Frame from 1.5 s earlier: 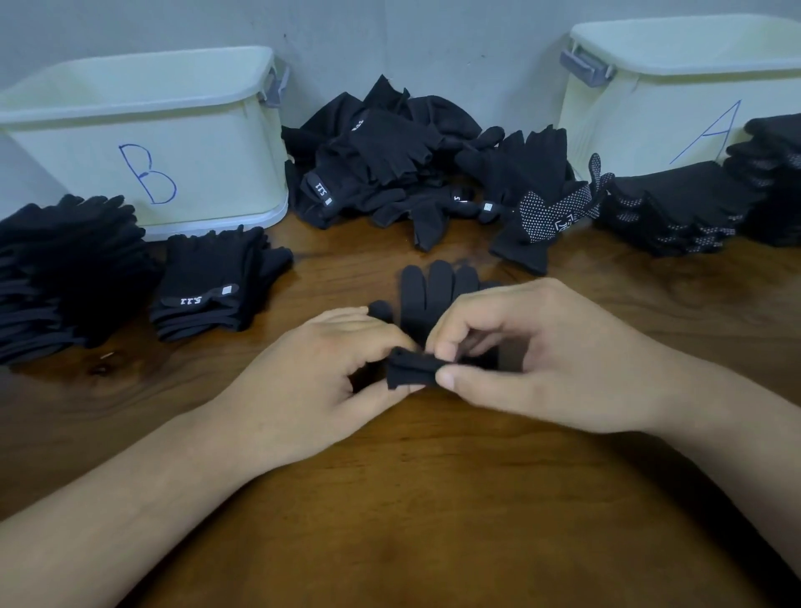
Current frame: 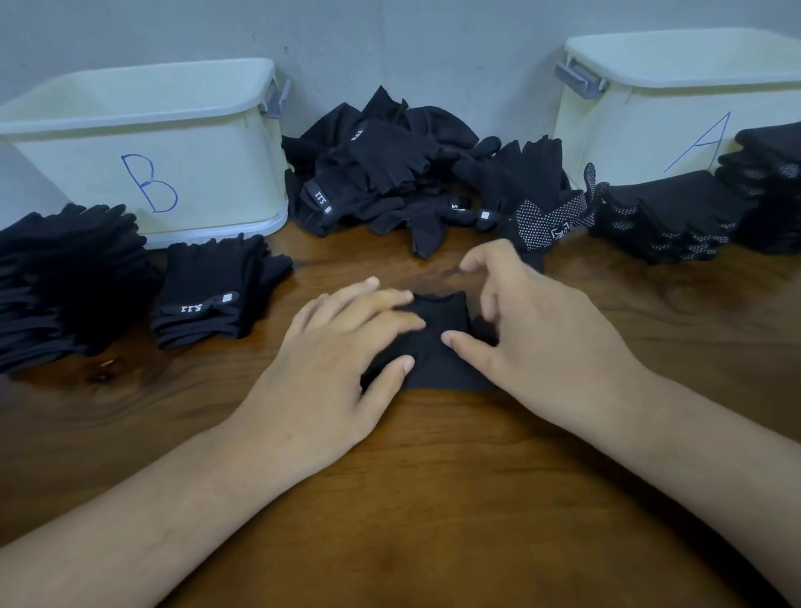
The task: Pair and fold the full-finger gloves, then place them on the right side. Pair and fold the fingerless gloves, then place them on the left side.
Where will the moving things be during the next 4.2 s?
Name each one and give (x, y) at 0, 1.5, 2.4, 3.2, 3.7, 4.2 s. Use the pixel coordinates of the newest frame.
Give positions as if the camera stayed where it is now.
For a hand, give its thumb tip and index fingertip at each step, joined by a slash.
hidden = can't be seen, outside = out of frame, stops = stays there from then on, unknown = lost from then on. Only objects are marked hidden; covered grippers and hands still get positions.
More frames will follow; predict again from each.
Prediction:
pair of black full-finger dotted gloves: (436, 343) (444, 327) (716, 168) (702, 188) (692, 183) (687, 183)
left hand: (409, 350)/(423, 317) (373, 304)/(413, 285) (673, 135)/(687, 132) (683, 173)/(665, 174) (665, 234)/(647, 186) (432, 242)/(424, 212)
right hand: (444, 335)/(461, 276) (454, 287)/(441, 250) (751, 166)/(743, 143) (738, 181)/(734, 166) (706, 189)/(695, 180) (506, 237)/(501, 218)

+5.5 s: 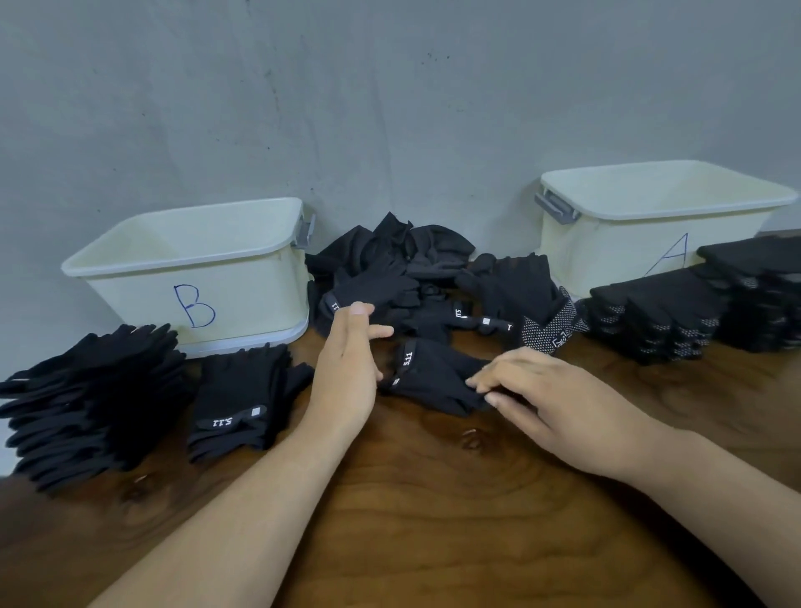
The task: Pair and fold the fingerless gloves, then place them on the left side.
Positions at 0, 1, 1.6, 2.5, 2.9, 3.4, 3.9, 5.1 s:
black fingerless glove: (436, 374) (491, 407) (468, 435) (471, 450) (470, 449) (446, 483) stops
black fingerless glove: (513, 288) (513, 288) (513, 288) (513, 288) (520, 276) (498, 295) (508, 292) (462, 376)
left hand: (356, 304)/(377, 306) (446, 378)/(442, 342) (452, 425)/(467, 408) (469, 437)/(486, 395) (473, 430)/(475, 378) (471, 428)/(474, 377) (474, 431)/(474, 379) (424, 338)/(427, 389)
right hand: (492, 393)/(475, 389) (520, 322)/(500, 323) (476, 409)/(449, 374) (508, 358)/(502, 346) (505, 344)/(508, 314) (534, 326)/(517, 292) (547, 299)/(542, 269) (488, 371)/(473, 331)

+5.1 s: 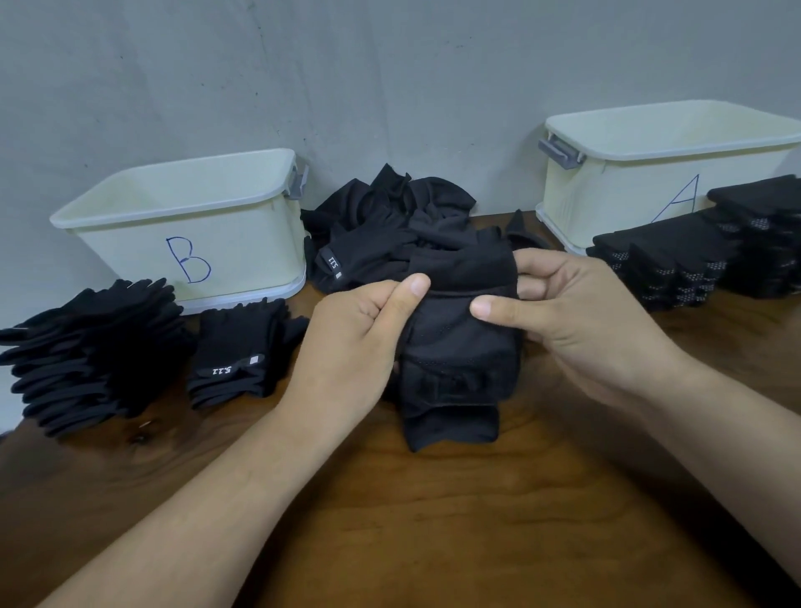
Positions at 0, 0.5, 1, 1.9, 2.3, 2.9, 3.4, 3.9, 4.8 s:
black fingerless glove: (458, 320) (449, 279) (447, 310) (440, 345) (436, 353) (439, 354) (436, 358) (437, 359) (438, 370)
left hand: (419, 276)/(422, 330) (409, 267)/(419, 253) (400, 325)/(417, 297) (421, 391)/(414, 363) (420, 388)/(383, 301) (405, 378)/(402, 323) (405, 394)/(396, 347) (395, 392)/(395, 338) (441, 383)/(448, 355)
right hand: (484, 310)/(469, 272) (477, 261)/(471, 240) (465, 301)/(459, 284) (461, 341)/(439, 328) (470, 330)/(445, 310) (450, 373)/(425, 359) (450, 382)/(429, 370) (443, 395)/(421, 379) (449, 420)/(431, 401)

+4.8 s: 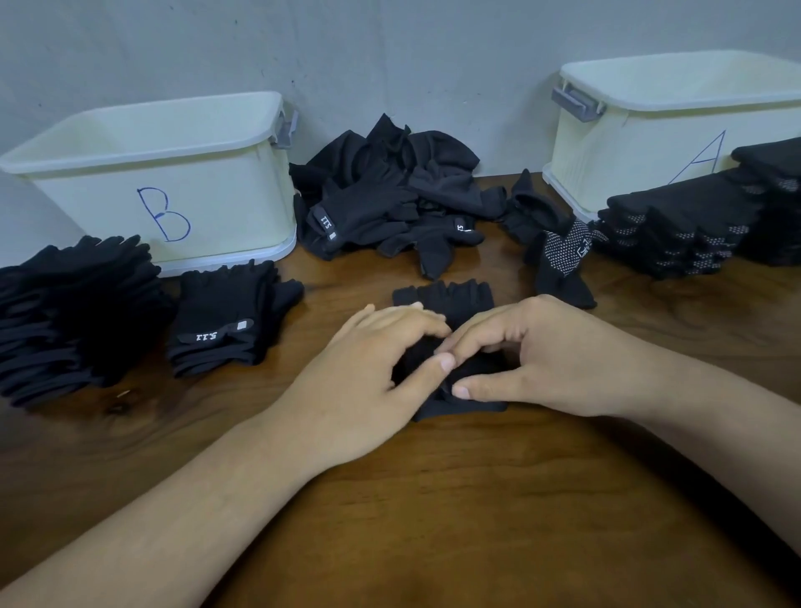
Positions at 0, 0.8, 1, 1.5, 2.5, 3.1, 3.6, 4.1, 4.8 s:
black fingerless glove: (453, 389) (463, 363) (462, 362) (460, 360) (456, 289) (453, 268) (439, 282) (229, 249) (157, 281)
black fingerless glove: (448, 336) (452, 345) (453, 345) (457, 343) (456, 282) (456, 266) (442, 276) (307, 249) (246, 270)
left hand: (448, 350)/(455, 321) (445, 369)/(459, 317) (447, 368)/(461, 317) (447, 371)/(449, 303) (368, 271)/(374, 294) (385, 268)/(357, 199) (424, 308)/(420, 231) (257, 281)/(245, 202) (166, 295)/(179, 245)
right hand: (456, 389)/(437, 370) (477, 307)/(509, 321) (475, 318)/(499, 322) (493, 298)/(470, 306) (476, 331)/(470, 230) (467, 321)/(480, 213) (454, 336)/(455, 228) (311, 266)/(311, 189) (229, 285)/(236, 237)

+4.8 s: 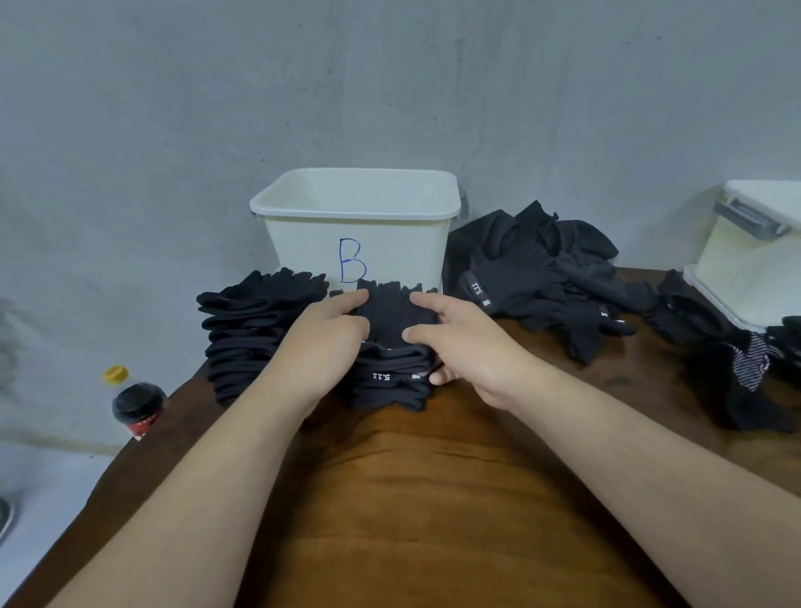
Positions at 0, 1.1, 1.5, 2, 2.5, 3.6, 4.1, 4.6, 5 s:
black fingerless glove: (389, 316) (427, 334) (380, 330) stops
black fingerless glove: (507, 281) (507, 281) (515, 278) (604, 377) (607, 406) (578, 404) (610, 428) (607, 427) (634, 444)
left hand: (362, 333)/(369, 290) (420, 333)/(430, 324) (474, 365)/(487, 348) (595, 368)/(586, 359) (559, 369)/(523, 406) (514, 385)/(535, 369) (582, 405)/(572, 402) (600, 442)/(561, 409) (588, 404)/(560, 422)
right hand: (406, 333)/(410, 290) (498, 322)/(477, 306) (524, 332)/(496, 294) (614, 411)/(623, 369) (646, 356)/(660, 321) (600, 427)/(607, 409) (619, 386)/(596, 355) (614, 379)/(589, 349) (634, 356)/(615, 319)

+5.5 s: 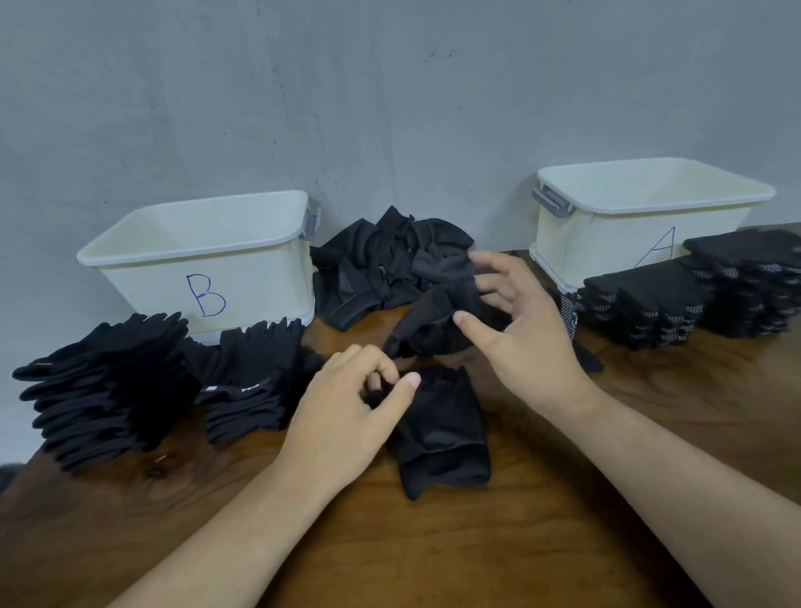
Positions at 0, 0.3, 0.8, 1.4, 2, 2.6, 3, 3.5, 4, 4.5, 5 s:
black fingerless glove: (438, 426) (436, 475) stops
black fingerless glove: (441, 316) (433, 318) (421, 376) (446, 357) (426, 335) (421, 381) (423, 405) (423, 402) (422, 406) (428, 410) (428, 412)
left hand: (414, 380)/(395, 390) (414, 364)/(368, 301) (385, 345)/(393, 322) (389, 348)/(406, 342) (379, 358)/(395, 341) (382, 402)/(397, 359) (371, 418)/(391, 374) (368, 418)/(385, 389) (360, 421)/(384, 391) (392, 432)/(428, 375) (393, 437)/(423, 380)
right hand: (459, 315)/(472, 258) (438, 318)/(448, 263) (437, 345)/(417, 323) (462, 321)/(447, 302) (447, 316)/(430, 306) (452, 368)/(435, 362) (483, 448)/(449, 447) (438, 421)/(415, 407) (435, 456)/(412, 424) (455, 446)/(422, 428) (458, 434)/(426, 413)

